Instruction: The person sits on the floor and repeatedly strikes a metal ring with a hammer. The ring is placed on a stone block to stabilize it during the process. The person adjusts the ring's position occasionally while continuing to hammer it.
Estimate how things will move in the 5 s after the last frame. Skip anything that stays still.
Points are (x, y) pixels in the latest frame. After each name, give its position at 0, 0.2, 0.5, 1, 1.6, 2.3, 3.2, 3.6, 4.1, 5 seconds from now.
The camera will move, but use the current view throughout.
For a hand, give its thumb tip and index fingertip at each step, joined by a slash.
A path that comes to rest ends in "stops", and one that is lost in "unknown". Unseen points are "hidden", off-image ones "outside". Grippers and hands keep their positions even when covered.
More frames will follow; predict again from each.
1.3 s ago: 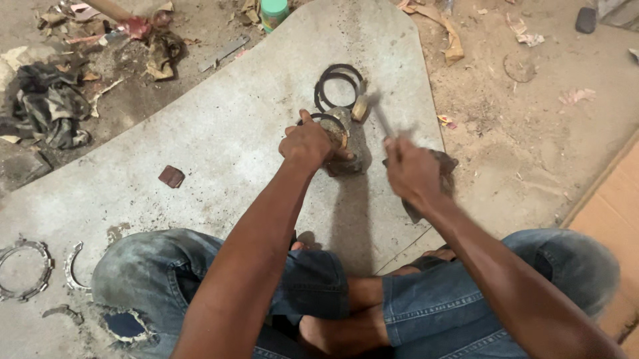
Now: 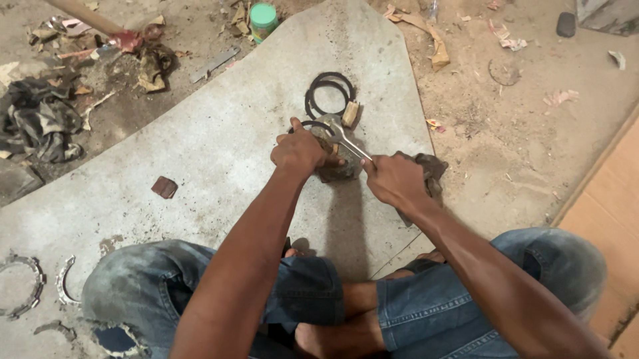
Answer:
silver open-end wrench: (354, 149) (363, 142) (353, 145) (364, 129) (366, 138) (354, 148) (353, 151) (367, 132) (356, 145) (391, 118)
right hand: (363, 159)/(374, 171) (368, 151)/(374, 168) (364, 162)/(374, 174) (370, 147)/(379, 161) (367, 152)/(379, 167) (364, 162)/(379, 178) (360, 164)/(373, 176) (375, 147)/(380, 163) (365, 160)/(371, 163) (392, 143)/(389, 157)

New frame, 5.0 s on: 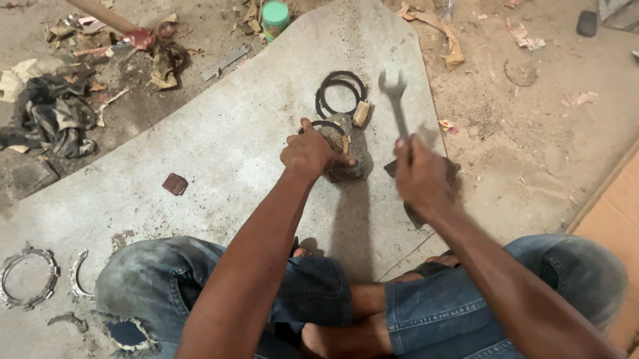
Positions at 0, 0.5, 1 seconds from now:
silver open-end wrench: (400, 118) (367, 146) (387, 121)
right hand: (402, 143)/(398, 156) (380, 162)/(390, 179) (390, 142)/(390, 159)

